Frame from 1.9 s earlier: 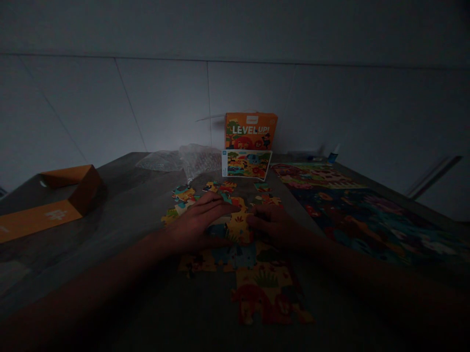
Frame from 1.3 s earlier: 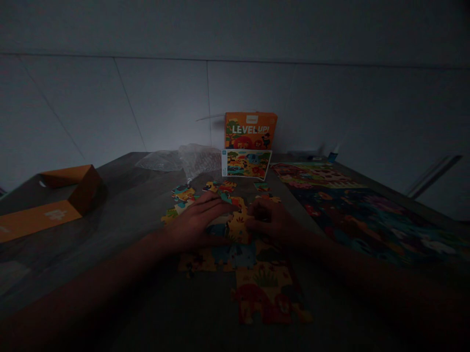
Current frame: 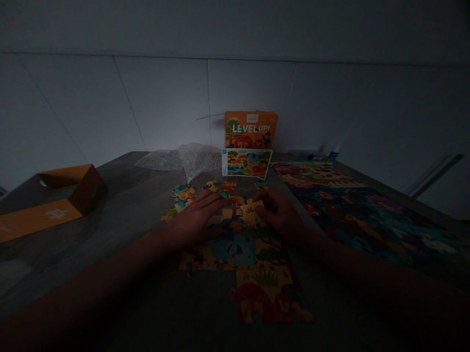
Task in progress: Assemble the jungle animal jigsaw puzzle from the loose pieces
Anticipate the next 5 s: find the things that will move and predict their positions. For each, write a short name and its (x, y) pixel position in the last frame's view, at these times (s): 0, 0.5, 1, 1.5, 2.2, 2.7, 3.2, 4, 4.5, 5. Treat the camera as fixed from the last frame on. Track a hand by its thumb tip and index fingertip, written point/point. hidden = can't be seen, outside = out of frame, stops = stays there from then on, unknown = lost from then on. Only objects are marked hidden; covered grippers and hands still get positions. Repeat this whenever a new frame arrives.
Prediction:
right hand: (256, 208)/(255, 203) (251, 210)/(249, 208) (251, 209)/(251, 211) (251, 209)/(256, 215) (251, 209)/(253, 214) (249, 211)/(252, 213) (249, 211)/(250, 212) (249, 210)/(255, 216) (249, 211)/(256, 218) (247, 213)/(253, 220)

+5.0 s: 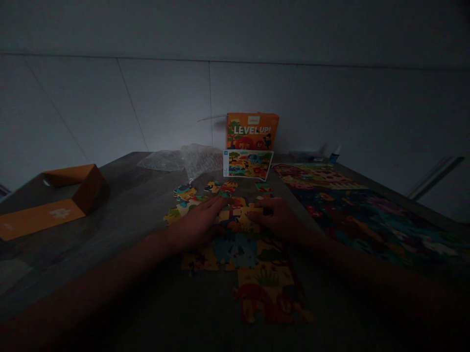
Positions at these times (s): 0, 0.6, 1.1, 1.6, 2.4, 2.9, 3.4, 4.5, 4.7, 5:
left hand: (223, 227)/(233, 208) (222, 227)/(231, 209) (221, 228)/(230, 209) (221, 228)/(231, 207) (224, 229)/(232, 206) (224, 228)/(233, 206) (225, 227)/(233, 206) (234, 226)/(234, 222) (235, 224)/(235, 228) (232, 221)/(235, 217)

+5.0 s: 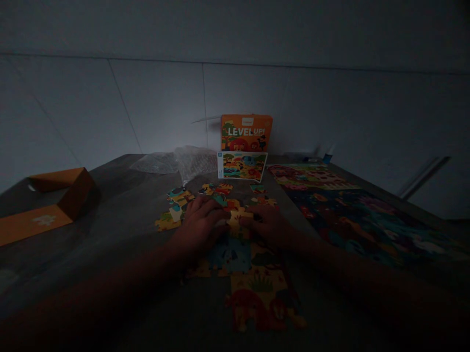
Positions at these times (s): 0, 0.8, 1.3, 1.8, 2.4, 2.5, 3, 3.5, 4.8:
yellow puzzle piece: (236, 221) (233, 224) (230, 227) (192, 203) stops
red and yellow lion body puzzle piece: hidden hidden hidden hidden hidden hidden (203, 209) (230, 219) (240, 227)
left hand: (227, 224)/(230, 220) (222, 229)/(223, 226) (219, 232)/(226, 228) (197, 203)/(200, 201) (184, 197)/(181, 197) (186, 197)/(182, 189) (210, 214)/(215, 209) (223, 238)/(234, 219) (228, 237)/(236, 233)
right hand: (240, 220)/(251, 228) (244, 224)/(237, 215) (242, 228)/(236, 218) (242, 224)/(237, 224) (244, 225)/(237, 225) (245, 225)/(237, 225) (243, 226)/(236, 228) (244, 222)/(237, 224) (239, 241)/(250, 253)

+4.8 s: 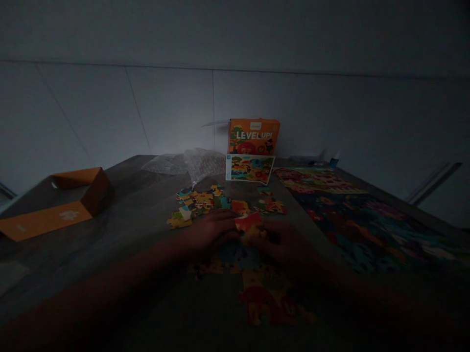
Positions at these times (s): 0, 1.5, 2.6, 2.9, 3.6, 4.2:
red and yellow lion body puzzle piece: (250, 228) (244, 232) (254, 242) (257, 284) (262, 327) (262, 329)
partly assembled jungle puzzle: (255, 264) (254, 266) (251, 253) stops
left hand: (239, 237)/(245, 233) (235, 233)/(247, 216) (231, 265)/(249, 235) (232, 259)/(247, 233) stops
right hand: (249, 241)/(259, 253) (242, 243)/(249, 255) (256, 241)/(248, 230) (255, 271)/(248, 263) (261, 326)/(252, 298) (262, 330)/(254, 302)

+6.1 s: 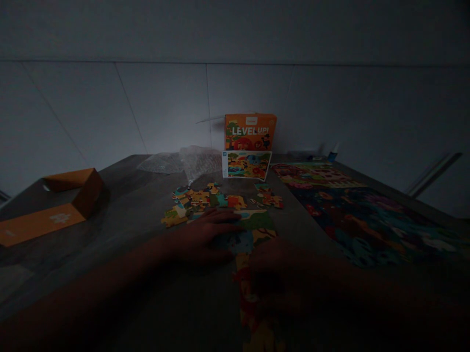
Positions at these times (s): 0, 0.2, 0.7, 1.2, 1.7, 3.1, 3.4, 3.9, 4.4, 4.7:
left hand: (229, 258)/(244, 231) (228, 258)/(243, 231) (229, 258)/(243, 231) (228, 258)/(243, 230) (228, 257)/(242, 230) (230, 230)/(231, 211) (229, 234)/(233, 210) (232, 234)/(235, 211) (230, 226)/(227, 207) (229, 227)/(227, 208)
right hand: (256, 317)/(254, 299) (256, 317)/(253, 297) (257, 314)/(251, 291) (253, 285)/(247, 276) (258, 230)/(255, 230) (258, 222)/(254, 217) (254, 219)/(246, 208) (255, 221)/(242, 208) (256, 227)/(237, 218) (255, 230)/(235, 219)

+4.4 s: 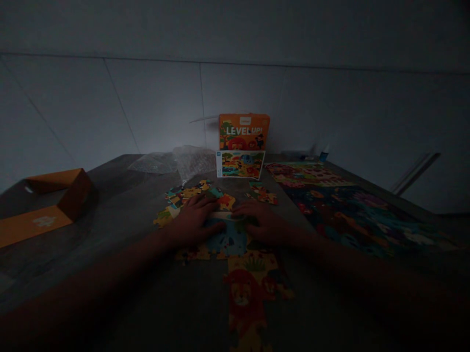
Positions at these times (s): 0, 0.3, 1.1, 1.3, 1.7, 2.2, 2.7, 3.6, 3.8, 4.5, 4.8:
red and yellow lion body puzzle piece: (248, 330) (248, 330) (248, 330) (248, 330) (248, 330) (248, 330) (248, 330) (251, 339) stops
left hand: (224, 226)/(221, 207) (223, 226)/(221, 207) (216, 214)/(220, 214) (216, 214)/(221, 217) (215, 219)/(226, 207) (219, 220)/(226, 212) (213, 211)/(214, 216) (215, 216)/(219, 216) (212, 209)/(213, 210) (211, 209)/(209, 210) (208, 209)/(208, 210)

